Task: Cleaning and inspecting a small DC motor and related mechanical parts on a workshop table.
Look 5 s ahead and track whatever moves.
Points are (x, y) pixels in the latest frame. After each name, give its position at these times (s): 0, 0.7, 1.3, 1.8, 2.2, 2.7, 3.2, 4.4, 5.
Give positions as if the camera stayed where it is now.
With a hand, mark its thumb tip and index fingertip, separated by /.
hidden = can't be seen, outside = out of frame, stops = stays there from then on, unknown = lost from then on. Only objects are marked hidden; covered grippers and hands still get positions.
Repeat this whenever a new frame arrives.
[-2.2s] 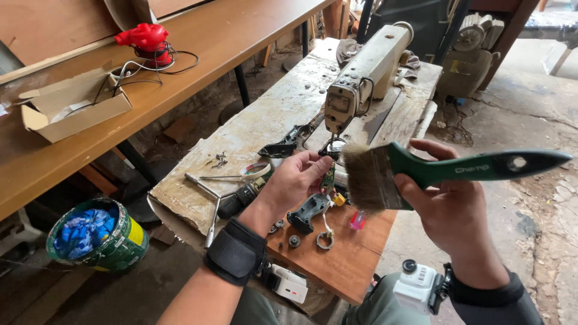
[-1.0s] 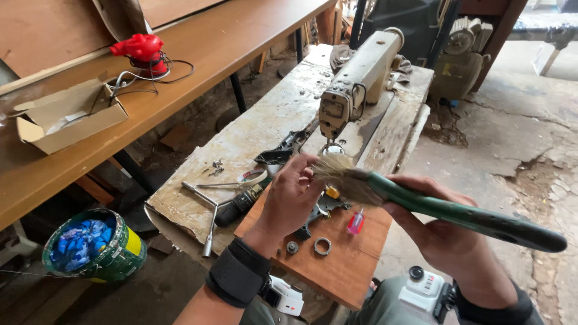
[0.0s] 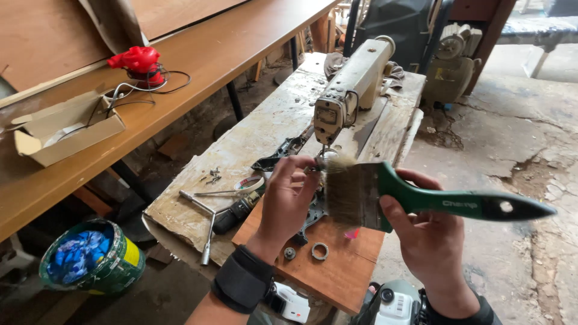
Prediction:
green-handled paintbrush: (415, 199) (405, 198) (431, 177) (404, 197) (396, 205) (411, 198) (386, 200) (405, 192) (401, 190)
wired circuit board, switch and motor assembly: (319, 172) (315, 190) (331, 189) (320, 184) (321, 195) (326, 187) (313, 172) (324, 185) (320, 187)
left hand: (321, 174)/(320, 163) (321, 187)/(325, 177) (328, 193)/(330, 176) (316, 179)/(320, 166) (320, 186)/(327, 177) (318, 179)/(323, 171) (319, 176)/(308, 154) (324, 185)/(329, 165) (319, 183)/(323, 161)
right hand: (384, 201)/(397, 172) (377, 202)/(393, 173) (402, 181)/(425, 150) (377, 203)/(386, 175) (382, 209)/(379, 189) (387, 206)/(389, 184) (363, 199)/(380, 180) (376, 200)/(386, 173) (371, 202)/(376, 177)

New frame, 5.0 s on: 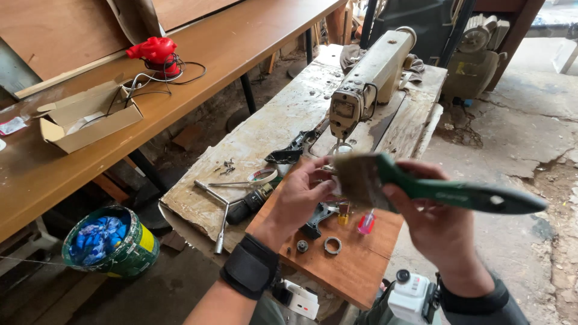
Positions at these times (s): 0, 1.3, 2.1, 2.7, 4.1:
green-handled paintbrush: (417, 188) (417, 204) (428, 209) (398, 217) (416, 205)
wired circuit board, switch and motor assembly: (332, 183) (342, 192) (342, 195) (345, 203) (342, 196)
left hand: (332, 179)/(336, 157) (342, 188)/(347, 174) (344, 190)/(346, 175) (353, 194)/(343, 177) (347, 195)/(338, 174)
right hand: (386, 199)/(392, 173) (397, 210)/(397, 190) (404, 207)/(417, 180) (379, 218)/(375, 197) (390, 210)/(394, 185)

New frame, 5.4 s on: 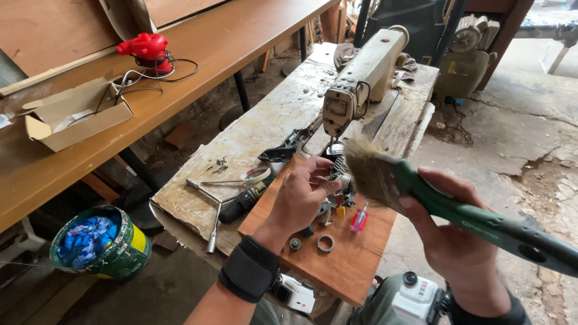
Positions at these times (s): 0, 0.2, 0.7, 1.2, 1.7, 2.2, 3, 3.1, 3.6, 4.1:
green-handled paintbrush: (435, 202) (409, 205) (424, 199) (423, 218) (424, 204) (424, 198) (416, 198) (427, 196) (413, 200) (398, 207)
wired circuit board, switch and motor assembly: (338, 179) (336, 195) (338, 185) (340, 203) (337, 189) (327, 178) (323, 168) (329, 172) (338, 172) (328, 171)
left hand: (337, 181)/(334, 167) (338, 184)/(339, 170) (339, 186)/(339, 170) (336, 187)/(346, 172) (335, 180)/(342, 173) (319, 167)/(321, 148) (322, 164)/(310, 148) (323, 167)/(316, 147) (345, 175)/(343, 152) (333, 167)/(335, 156)
right hand: (405, 203)/(420, 176) (384, 203)/(392, 176) (392, 205)/(399, 178) (398, 211)/(401, 191) (400, 205)/(401, 185) (394, 202)/(402, 178) (389, 192)/(394, 173) (397, 185)/(410, 165) (383, 199)/(395, 174) (375, 211)/(378, 188)

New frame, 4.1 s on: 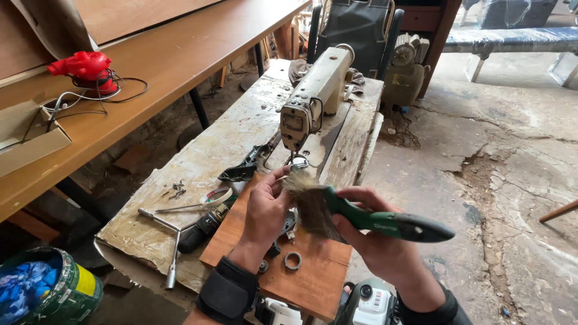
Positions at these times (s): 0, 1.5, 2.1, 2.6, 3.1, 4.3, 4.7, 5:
green-handled paintbrush: (357, 216) (373, 205) (381, 193) (375, 201) (371, 207) (362, 222) (361, 218) (402, 222)
left hand: (293, 180)/(296, 167) (295, 188)/(297, 171) (294, 191)/(303, 173) (294, 186)/(300, 170) (295, 187)/(297, 171) (291, 182)/(297, 171) (290, 183)/(299, 173) (273, 180)/(280, 169)
right hand: (336, 221)/(336, 198) (353, 199)/(363, 176) (355, 192)/(364, 167) (357, 201)/(359, 180) (357, 201)/(362, 182) (344, 226)/(344, 202) (346, 222)/(346, 197) (375, 224)/(378, 200)

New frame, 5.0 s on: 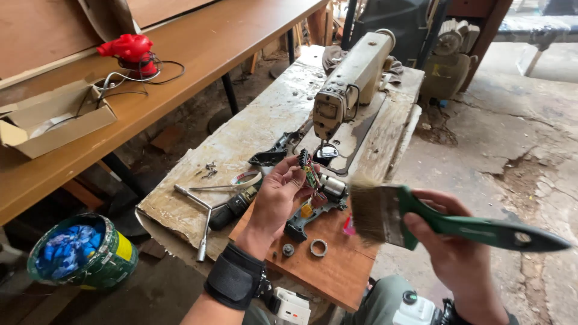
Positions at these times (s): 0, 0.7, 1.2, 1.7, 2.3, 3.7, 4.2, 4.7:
green-handled paintbrush: (435, 222) (424, 225) (425, 224) (429, 226) (401, 202) (364, 193) (403, 173) (396, 197)
wired circuit board, switch and motor assembly: (313, 179) (314, 189) (326, 194) (331, 190) (320, 183) (307, 186) (323, 186) (318, 186)
left hand: (303, 171)/(311, 161) (311, 195)/(288, 161) (303, 210)/(335, 197) (331, 204)/(326, 184) (317, 168)/(313, 169) (305, 169)/(306, 171) (310, 181)/(313, 172) (307, 185)/(315, 174)
right hand: (406, 222)/(411, 198) (403, 221)/(406, 199) (406, 219)/(410, 198) (409, 220)/(412, 199) (374, 197)/(380, 174) (339, 185)/(341, 162) (377, 167)/(390, 131) (370, 198)/(372, 178)

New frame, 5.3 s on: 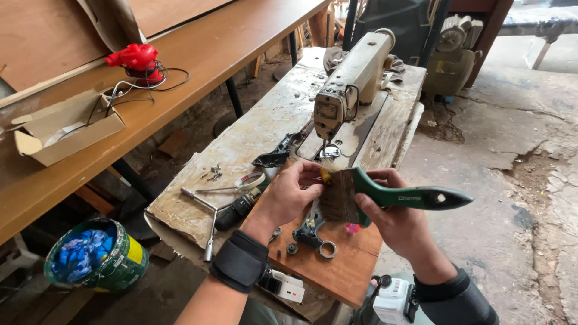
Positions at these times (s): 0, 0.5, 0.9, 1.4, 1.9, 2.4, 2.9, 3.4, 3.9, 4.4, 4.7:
green-handled paintbrush: (381, 196) (401, 176) (379, 183) (371, 184) (368, 218) (383, 187) (377, 187) (370, 198) (370, 194) (382, 191) (435, 198)
wired circuit board, switch and motor assembly: (323, 179) (323, 185) (313, 189) (310, 190) (312, 176) (326, 188) (312, 187) (305, 181) (304, 191) (310, 184) (319, 187)
left hand: (321, 183)/(320, 170) (314, 191)/(319, 181) (319, 192)/(318, 168) (319, 184)/(317, 173) (314, 179)/(317, 172) (311, 188)/(318, 174) (309, 187)/(309, 174) (309, 180)/(308, 184) (310, 195)/(311, 181) (307, 188)/(310, 178) (302, 185)/(301, 177)
right hand: (359, 197)/(361, 179) (383, 175)/(385, 154) (367, 185)/(363, 169) (357, 187)/(362, 163) (361, 222)/(338, 204) (370, 199)/(361, 177) (361, 192)/(358, 175) (353, 204)/(353, 185) (351, 194)/(353, 168) (361, 201)/(361, 173) (413, 195)/(417, 171)

